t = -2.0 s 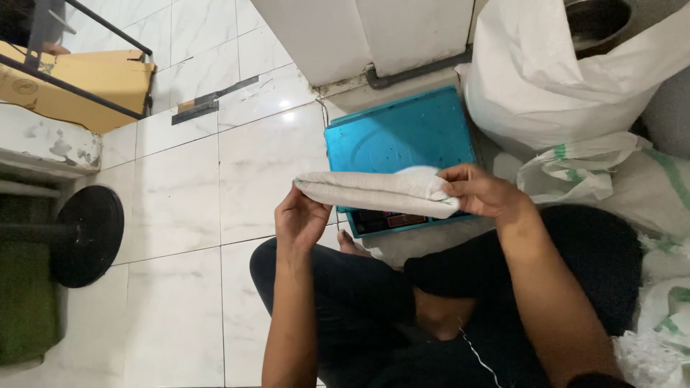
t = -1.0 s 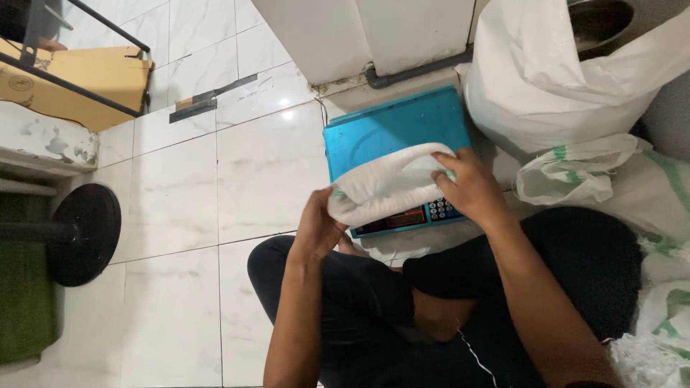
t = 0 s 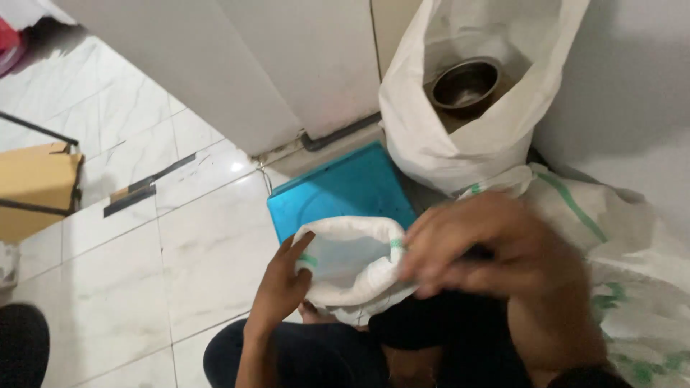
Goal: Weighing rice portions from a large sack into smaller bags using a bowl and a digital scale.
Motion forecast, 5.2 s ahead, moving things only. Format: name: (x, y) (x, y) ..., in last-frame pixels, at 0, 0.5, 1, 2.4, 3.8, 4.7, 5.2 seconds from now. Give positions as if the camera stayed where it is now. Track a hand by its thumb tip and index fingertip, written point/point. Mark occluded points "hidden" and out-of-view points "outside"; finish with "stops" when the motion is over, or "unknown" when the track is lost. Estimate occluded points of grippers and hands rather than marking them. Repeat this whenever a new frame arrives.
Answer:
small white woven bag with green stripe: (349, 262) (335, 202) (366, 205) (368, 270) (336, 215) (329, 223) (328, 219)
stainless steel bowl: (466, 86) (468, 99) (461, 112) (442, 136) (493, 79) (491, 65) (492, 59)
left hand: (301, 278)/(312, 237) (306, 224)/(301, 204) (485, 180)/(546, 146) (387, 332)/(392, 308) (316, 222)/(303, 191) (312, 238)/(297, 205) (312, 238)/(293, 202)
right hand: (447, 284)/(433, 282) (482, 87)/(486, 68) (459, 97)/(466, 81) (433, 96)/(448, 93) (528, 73)/(520, 39) (523, 52)/(517, 28) (520, 67)/(511, 54)

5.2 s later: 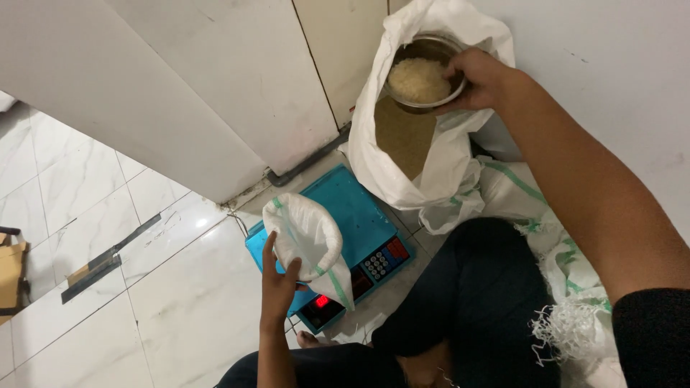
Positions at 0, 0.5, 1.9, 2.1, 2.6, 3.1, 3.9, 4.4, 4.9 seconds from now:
stainless steel bowl: (425, 73) (483, 233) (317, 185) (315, 185) (312, 187) (305, 190) (313, 201) (350, 236) (458, 80)
left hand: (297, 265)/(272, 233) (298, 261)/(288, 237) (292, 255)/(278, 231) (293, 256)/(279, 231) (291, 257)/(277, 233) (294, 263)/(277, 236) (295, 258)/(281, 232) (272, 236)/(284, 228) (365, 230)/(387, 197)
right hand: (449, 77)/(439, 67) (494, 230)/(464, 202) (321, 225)/(332, 162) (319, 226)/(330, 160) (318, 230)/(328, 159) (324, 229)/(314, 166) (325, 227)/(324, 179) (351, 280)/(384, 214) (450, 84)/(459, 54)

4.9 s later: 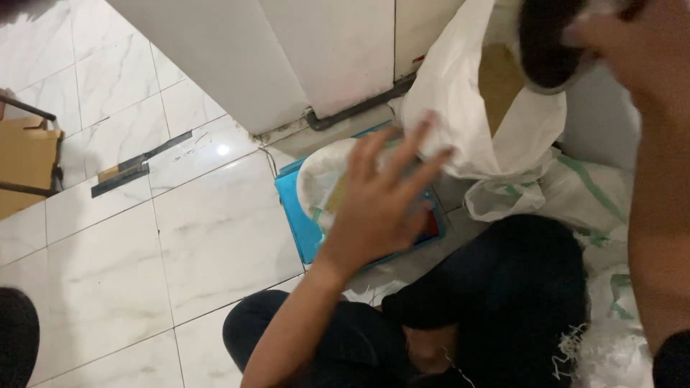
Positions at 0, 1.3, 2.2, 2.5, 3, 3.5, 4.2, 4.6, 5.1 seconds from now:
small white woven bag with green stripe: (327, 183) (327, 183) (348, 184) (334, 180) (336, 186) (335, 186) (338, 187) stops
stainless steel bowl: (556, 41) (507, 34) (463, 248) (402, 180) (372, 139) (362, 135) (358, 133) stops
left hand: (412, 188)/(452, 156) (490, 162)/(498, 157) (329, 216)/(324, 222) (319, 211)/(323, 214) (325, 216)/(319, 213) stops
right hand: (546, 43)/(570, 8) (533, 44)/(512, 36) (501, 278)/(476, 227) (415, 223)/(422, 168) (371, 182)/(400, 119) (359, 184)/(391, 112) (356, 183)/(385, 108) (356, 180)/(385, 104) (356, 179)/(380, 104)

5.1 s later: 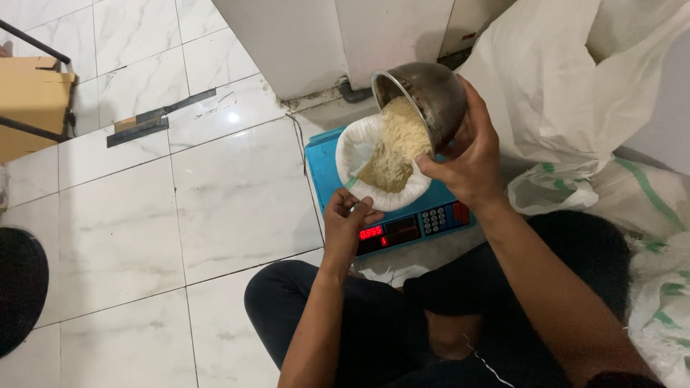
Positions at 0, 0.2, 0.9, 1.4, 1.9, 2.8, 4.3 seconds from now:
small white woven bag with green stripe: (381, 167) (381, 167) (386, 169) (381, 163) (381, 171) (381, 171) (396, 178)
stainless steel bowl: (422, 107) (417, 109) (398, 114) (444, 104) outside (526, 82) hidden
left hand: (367, 197)/(359, 195) (368, 197)/(361, 196) (358, 185)/(361, 185) (335, 175)/(339, 175) (511, 216)/(531, 166) (604, 172)/(601, 176) (369, 213)/(357, 209)
right hand: (415, 158)/(459, 76) (413, 161)/(453, 79) (416, 148)/(423, 82) (439, 159)/(481, 80) outside (529, 57)/(517, 53) unknown

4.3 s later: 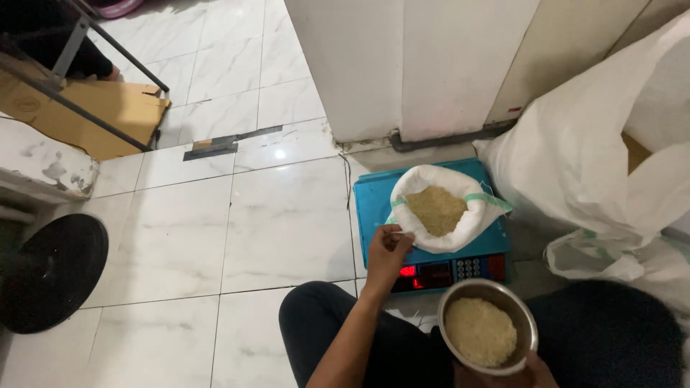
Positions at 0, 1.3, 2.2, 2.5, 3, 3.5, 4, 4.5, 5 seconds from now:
stainless steel bowl: hidden (496, 158) (496, 154) (490, 153) (463, 164) outside (631, 105) (596, 124) outside
left hand: (413, 234)/(402, 230) (414, 223)/(411, 217) (415, 225)/(416, 217) (412, 220)/(412, 218) (398, 216)/(411, 219) (439, 236)/(441, 231) (652, 201)/(611, 157) (581, 209)/(573, 189) (377, 229)/(374, 230)

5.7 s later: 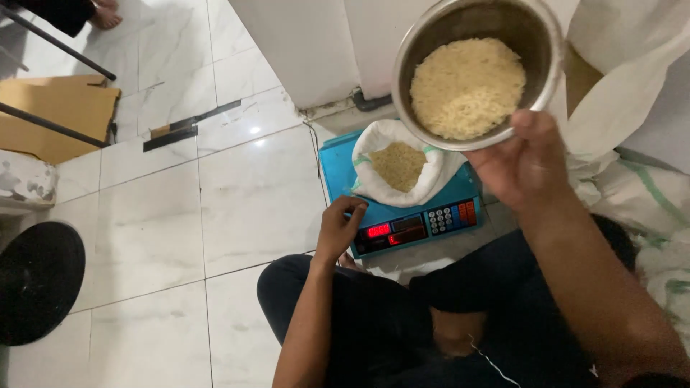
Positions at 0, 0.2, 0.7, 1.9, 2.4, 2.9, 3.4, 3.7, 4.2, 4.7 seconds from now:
small white woven bag with green stripe: (400, 165) (400, 165) (400, 165) (400, 165) (400, 165) (400, 165) (395, 161) (392, 162) (413, 159) (413, 159)
stainless steel bowl: (478, 71) (439, 102) (440, 116) (436, 109) (427, 109) (426, 111) (444, 103) (477, 204) (565, 32) (515, 83)
left hand: (363, 208)/(365, 206) (361, 204)/(364, 203) (364, 208)/(364, 204) (362, 206)/(364, 203) (362, 206)/(363, 203) (356, 179)/(351, 177) (349, 160)/(355, 156) (359, 168)/(346, 161) (569, 145)/(568, 145) (561, 157)/(564, 159)
right hand: (514, 128)/(491, 52) (452, 137)/(454, 98) (441, 157)/(463, 96) (438, 154)/(466, 83) (431, 158)/(455, 80) (426, 157)/(457, 86) (435, 141)/(470, 80) (485, 257)/(507, 151) (544, 52)/(582, 24) (513, 44)/(521, 53)

